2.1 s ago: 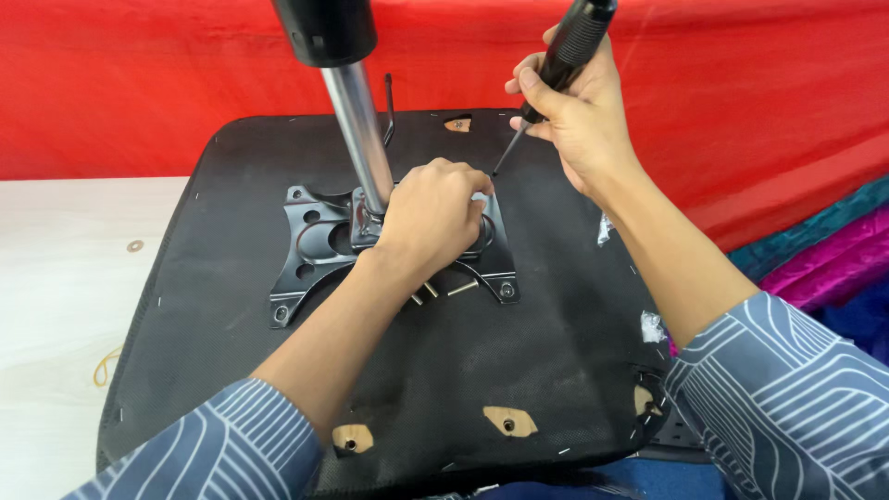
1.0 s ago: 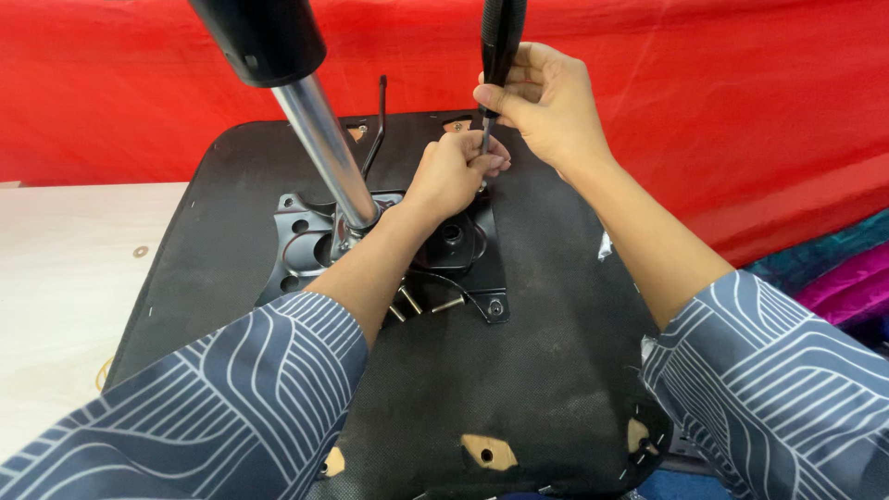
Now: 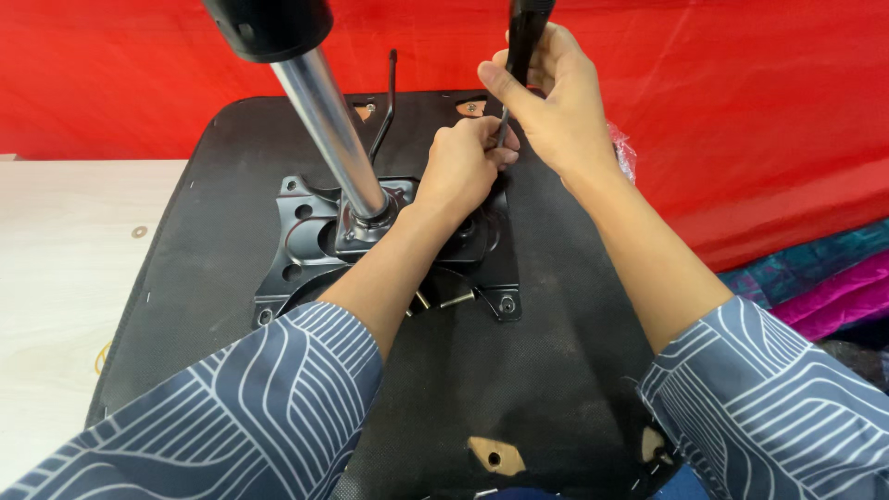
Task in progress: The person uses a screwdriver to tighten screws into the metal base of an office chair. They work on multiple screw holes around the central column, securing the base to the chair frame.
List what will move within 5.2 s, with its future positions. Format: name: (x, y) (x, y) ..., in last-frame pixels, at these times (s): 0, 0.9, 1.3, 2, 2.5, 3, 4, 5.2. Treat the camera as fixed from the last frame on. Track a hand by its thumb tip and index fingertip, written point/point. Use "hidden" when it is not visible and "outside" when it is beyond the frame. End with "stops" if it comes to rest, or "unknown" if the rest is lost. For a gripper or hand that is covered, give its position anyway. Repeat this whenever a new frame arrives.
black-handled screwdriver: (520, 58) (516, 63) (513, 58) (516, 52) (546, 60) (539, 55) (525, 61) (510, 55)
left hand: (508, 152)/(510, 148) (501, 143)/(513, 115) (497, 138)/(508, 133) (514, 135)/(517, 112) (517, 138)/(520, 141) (510, 135)/(518, 139) (516, 137)/(499, 135) (518, 136)/(511, 116)
right hand: (485, 71)/(509, 36) (481, 87)/(495, 85) (492, 64)/(495, 47) (513, 77)/(545, 7) (498, 84)/(538, 53) (517, 88)/(520, 33) (489, 82)/(547, 45) (479, 90)/(514, 17)

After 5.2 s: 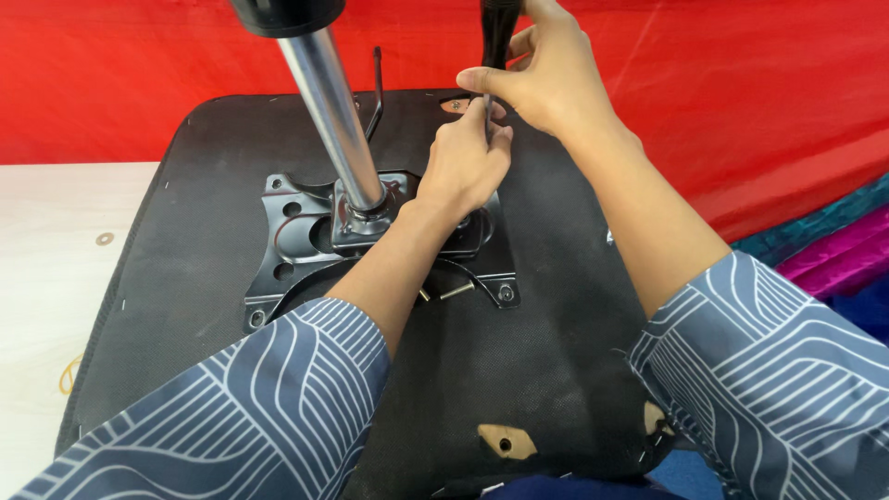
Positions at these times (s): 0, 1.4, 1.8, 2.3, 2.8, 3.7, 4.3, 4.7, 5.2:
black-handled screwdriver: (495, 50) (504, 45) (507, 48) (514, 49) (506, 48) (532, 56) (502, 55) (515, 45) (510, 46)
left hand: (504, 130)/(496, 112) (491, 126)/(495, 137) (506, 126)/(490, 138) (500, 119)/(498, 117) (506, 118)/(492, 130) (507, 133)/(505, 132) (501, 120)/(493, 125) (510, 127)/(499, 131) (507, 131)/(499, 146)
right hand: (465, 84)/(497, 12) (487, 73)/(500, 38) (485, 71)/(516, 29) (474, 52)/(508, 32) (475, 68)/(508, 42) (501, 70)/(528, 34) (473, 66)/(498, 37) (505, 65)/(517, 27) (488, 70)/(504, 51)

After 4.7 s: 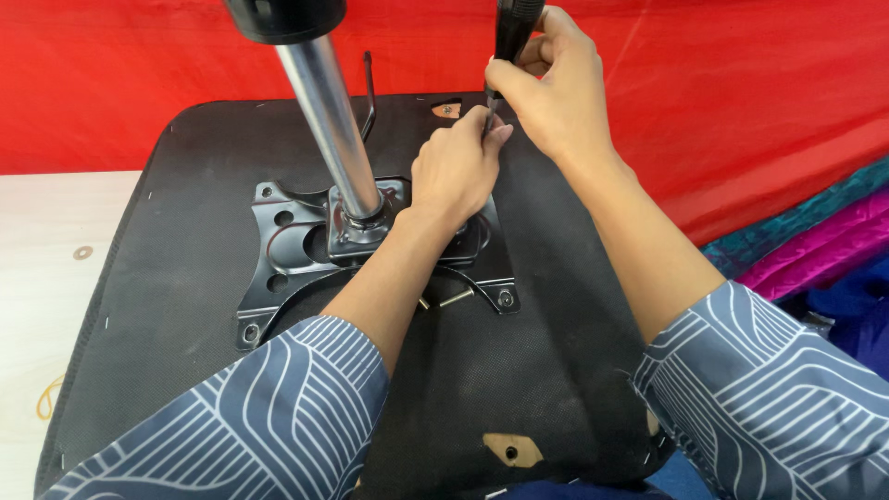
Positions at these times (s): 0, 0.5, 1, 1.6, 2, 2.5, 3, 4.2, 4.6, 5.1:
black-handled screwdriver: (507, 49) (502, 50) (474, 57) (503, 54) (519, 66) (506, 59) (509, 62) (503, 62) (492, 57) (517, 54)
left hand: (502, 131)/(490, 134) (499, 135)/(491, 150) (485, 138)/(485, 129) (494, 137)/(486, 150) (506, 153)/(480, 153) (485, 135)/(486, 140) (503, 142)/(480, 148) (499, 134)/(470, 132) (489, 126)/(487, 133) (503, 137)/(501, 130)
right hand: (497, 68)/(509, 30) (480, 73)/(496, 54) (458, 74)/(469, 36) (487, 64)/(504, 31) (471, 74)/(509, 44) (496, 74)/(538, 19) (475, 74)/(506, 51) (475, 97)/(488, 64) (479, 99)/(477, 45) (481, 90)/(550, 0)

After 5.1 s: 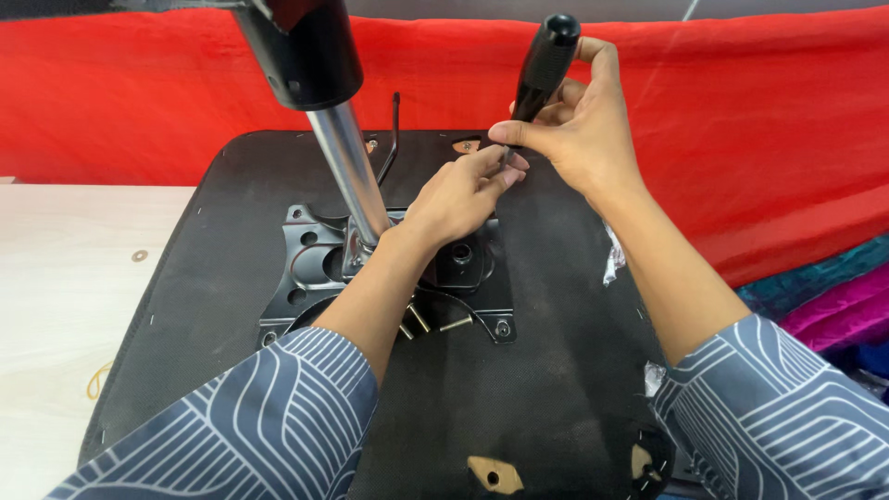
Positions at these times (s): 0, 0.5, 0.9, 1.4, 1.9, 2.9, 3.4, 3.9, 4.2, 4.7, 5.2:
black-handled screwdriver: (529, 101) (536, 101) (533, 107) (521, 99) (521, 92) (542, 94) (540, 87) (528, 100) (518, 95) (540, 94) (540, 87)
left hand: (514, 175)/(515, 168) (517, 167)/(507, 178) (508, 157)/(520, 153) (504, 155)/(504, 164) (510, 169)/(501, 184) (509, 176)/(506, 182) (508, 176)/(506, 160) (507, 187)/(502, 169) (502, 179)/(497, 175) (506, 181)/(495, 188) (503, 180)/(498, 171)
right hand: (494, 133)/(562, 54) (505, 123)/(520, 81) (503, 140)/(543, 80) (500, 130)/(519, 91) (504, 104)/(518, 62) (503, 90)/(523, 77) (520, 95)/(536, 63) (485, 108)/(531, 100) (482, 124)/(528, 77) (498, 99)/(533, 91) (506, 113)/(561, 72)

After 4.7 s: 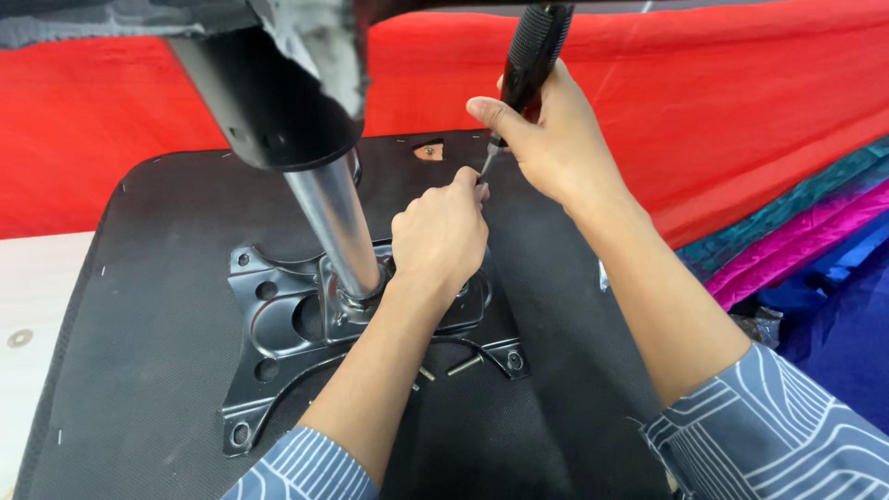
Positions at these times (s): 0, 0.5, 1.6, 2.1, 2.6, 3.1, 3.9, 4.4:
black-handled screwdriver: (515, 94) (513, 86) (481, 98) (480, 97) (486, 96) (466, 94) (487, 92) (495, 93)
left hand: (483, 191)/(469, 198) (480, 191)/(470, 179) (477, 187)/(472, 186) (480, 180)/(485, 163) (485, 186)/(462, 192) (475, 176)/(479, 181) (489, 172)/(474, 172) (492, 191)/(473, 193)
right hand: (469, 104)/(505, 91) (479, 118)/(534, 67) (441, 119)/(465, 85) (478, 110)/(481, 68) (465, 121)/(486, 63) (458, 135)/(468, 83) (483, 109)/(484, 67) (482, 127)/(489, 77)

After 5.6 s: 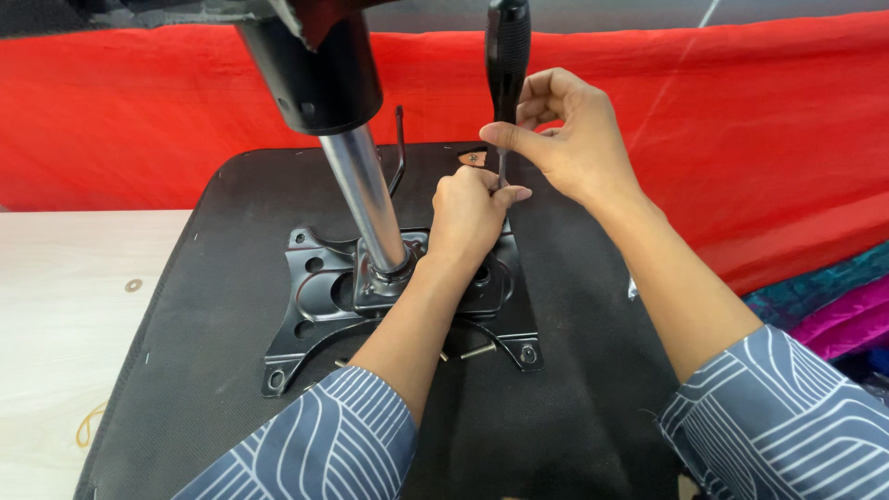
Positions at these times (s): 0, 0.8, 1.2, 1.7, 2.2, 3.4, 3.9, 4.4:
black-handled screwdriver: (504, 101) (518, 100) (523, 102) (544, 102) (524, 101) (501, 107) (522, 109) (504, 109)
left hand: (526, 191)/(506, 200) (521, 192)/(500, 203) (493, 203)/(504, 196) (509, 217)/(500, 214) (514, 222)/(499, 215) (489, 207)/(504, 206) stops
right hand: (486, 134)/(511, 100) (485, 137)/(507, 84) (503, 134)/(495, 105) (521, 129)/(547, 43) (487, 114)/(512, 64) (473, 138)/(495, 102) (488, 115)/(506, 100) (475, 126)/(504, 80)

